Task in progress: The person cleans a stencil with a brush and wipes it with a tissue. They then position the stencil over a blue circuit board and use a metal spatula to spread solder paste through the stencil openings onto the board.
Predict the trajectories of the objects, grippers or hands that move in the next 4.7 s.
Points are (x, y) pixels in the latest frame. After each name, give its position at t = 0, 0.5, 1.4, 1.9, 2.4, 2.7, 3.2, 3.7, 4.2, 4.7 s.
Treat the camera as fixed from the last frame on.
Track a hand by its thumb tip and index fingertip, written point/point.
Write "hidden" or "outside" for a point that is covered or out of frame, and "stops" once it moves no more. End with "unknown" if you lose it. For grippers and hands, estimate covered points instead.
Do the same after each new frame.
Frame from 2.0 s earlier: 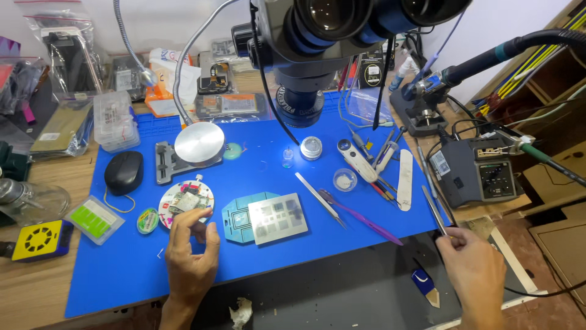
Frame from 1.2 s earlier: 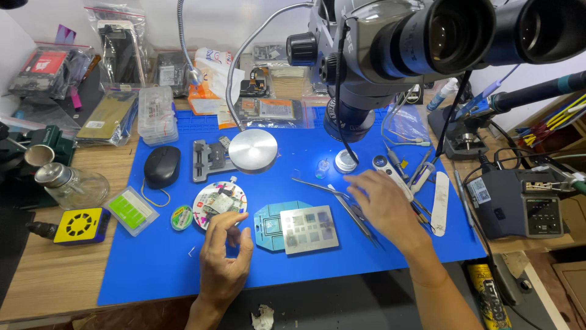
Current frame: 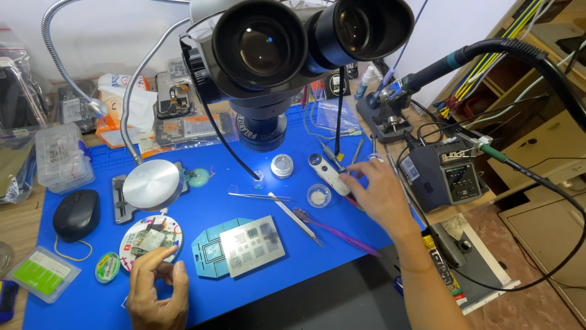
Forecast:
double-ended metal spatula: (394, 169) (394, 169) (394, 169) (394, 169) (396, 189) (394, 215) (363, 242) (357, 189) (350, 192) (345, 240)
small white solder paste jar: (282, 166) (282, 166) (282, 166) (282, 166) (282, 166) (282, 166) (282, 166) (282, 166) (282, 166) (255, 204)
thin red-handled tool: (353, 202) (331, 207) stops
wide gray drawer with white edge: (339, 298) (339, 298) (332, 316) (328, 300) stops
left hand: (178, 263)/(174, 248) (178, 263)/(173, 248) (176, 261)/(175, 247) (176, 260)/(177, 248) (184, 263)/(187, 250) (192, 262)/(194, 248) (234, 216)/(228, 193) (257, 169)/(249, 160) (297, 180)/(271, 156) (265, 220)/(247, 199)
right hand: (342, 177)/(347, 171) (364, 175)/(361, 172) (290, 317)/(294, 319) (396, 215)/(399, 201) (401, 209)/(404, 209) (395, 232)/(391, 234) (367, 254)/(356, 234) (344, 190)/(332, 173) (323, 184)/(317, 168) (307, 226)/(305, 216)

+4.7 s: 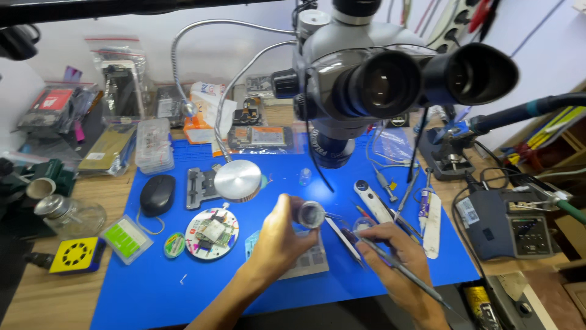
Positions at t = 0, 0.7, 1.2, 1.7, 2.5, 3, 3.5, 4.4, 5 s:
double-ended metal spatula: (398, 266) (320, 231) (317, 233) (318, 238) (316, 242) (318, 241) (332, 242) outside outside
small white solder paste jar: (309, 215) (271, 213) (271, 212) (270, 213) (269, 213) (270, 213) (267, 212) (272, 200) (272, 200)
left hand: (317, 231)/(303, 208) (268, 226)/(270, 205) (267, 226)/(269, 201) (266, 226)/(268, 201) (266, 227)/(268, 201) (266, 227)/(268, 201) (265, 223)/(261, 198) (271, 213)/(254, 186) (298, 320)/(289, 294)
right hand: (360, 244)/(359, 235) (286, 223)/(283, 215) (286, 226)/(284, 220) (284, 227)/(282, 222) (283, 229)/(281, 225) (284, 227)/(283, 223) (294, 227)/(295, 222) (417, 294)/(424, 281) outside/(478, 328)

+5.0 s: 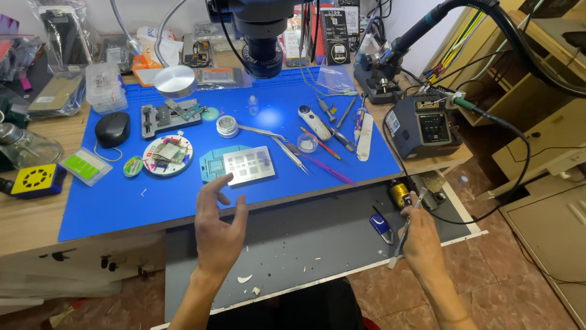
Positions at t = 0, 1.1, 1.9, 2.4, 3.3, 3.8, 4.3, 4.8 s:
double-ended metal spatula: (406, 229) (281, 217) (201, 185) (115, 201) (220, 170) (276, 141) (274, 134) (267, 141)
black and yellow glue tube: (403, 198) (254, 189) (105, 164) outside outside hidden hidden hidden
left hand: (242, 198)/(231, 177) (251, 201)/(251, 183) (128, 173)/(109, 156) outside (140, 166)/(141, 156) (229, 135)/(210, 121) (231, 136)/(224, 109) (228, 136)/(224, 121)
right hand: (406, 230)/(404, 215) (257, 217)/(272, 212) (183, 203)/(182, 190) (102, 221)/(93, 218) (208, 174)/(200, 165) (252, 134)/(248, 130) (240, 131)/(236, 124) (235, 135)/(231, 128)

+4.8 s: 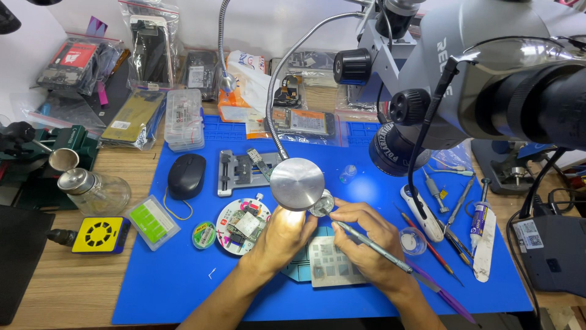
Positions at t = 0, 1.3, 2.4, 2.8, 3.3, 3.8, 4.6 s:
double-ended metal spatula: (380, 250) (376, 254) (382, 241) (382, 243) (393, 225) (388, 235) (379, 248)
left hand: (318, 213)/(319, 196) (313, 214)/(313, 194) (313, 217)/(314, 195) (314, 216)/(316, 193) (318, 217)/(314, 192) (318, 215)/(309, 189) (313, 210)/(308, 186)
right hand: (335, 226)/(332, 218) (331, 224)/(331, 221) (333, 219)/(332, 210) (332, 217)/(332, 208) (342, 212)/(338, 210) (337, 217)/(335, 207) (331, 221)/(329, 215)

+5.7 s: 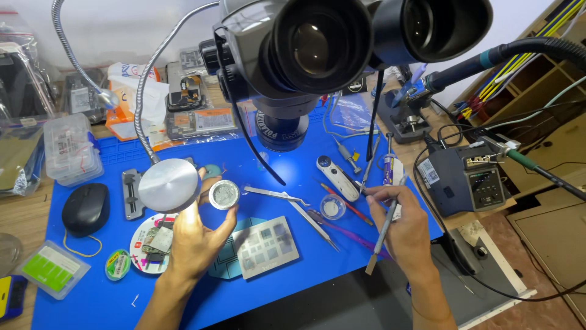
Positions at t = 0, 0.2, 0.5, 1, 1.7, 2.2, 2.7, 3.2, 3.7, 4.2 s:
double-ended metal spatula: (385, 227) (353, 223) (337, 232) (352, 213) (341, 243) (308, 249) (314, 253) (313, 252) (311, 225) (372, 213)
small white solder paste jar: (223, 194) (230, 196) (251, 208) (245, 208) (264, 214) (268, 226) (269, 223) (269, 223) (280, 198) (290, 176)
clear round jar lid: (332, 207) (333, 207) (317, 206) (340, 194) (315, 213) (282, 223) (279, 223) (277, 222) (290, 197) (289, 174)
left hand: (235, 210)/(201, 169) (240, 213)/(207, 169) (254, 225)/(247, 193) (251, 225)/(243, 195) (253, 229)/(262, 197) (263, 244)/(268, 213) (263, 240)/(267, 209) (263, 241)/(267, 209) (263, 238)/(252, 185) (223, 205)/(224, 202)
right hand: (369, 200)/(374, 200) (333, 224)/(336, 192) (316, 229)/(332, 211) (345, 214)/(352, 207) (310, 238)/(325, 212) (277, 246)/(309, 228) (283, 245)/(308, 232) (282, 235)/(308, 232) (285, 216)/(310, 207) (358, 194)/(320, 177)

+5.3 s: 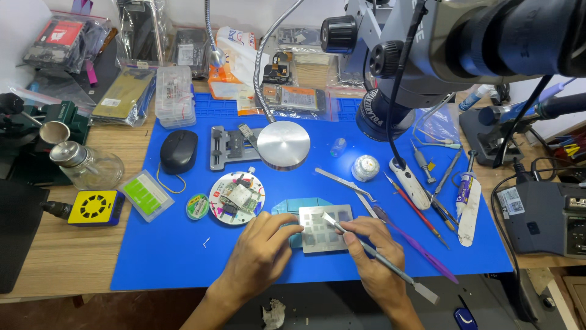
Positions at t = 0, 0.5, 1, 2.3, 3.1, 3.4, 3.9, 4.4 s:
double-ended metal spatula: (377, 257) (368, 252) (367, 254) (335, 282) (336, 281) (346, 276) (341, 275) (340, 274)
left hand: (286, 240)/(298, 228) (295, 248)/(307, 226) stops
right hand: (346, 236)/(341, 225) (337, 237)/(338, 224) (335, 240)/(336, 227) (314, 250)/(312, 236) (317, 252)/(313, 241) (324, 251)/(321, 235) (320, 248)/(317, 234) (318, 251)/(314, 237)

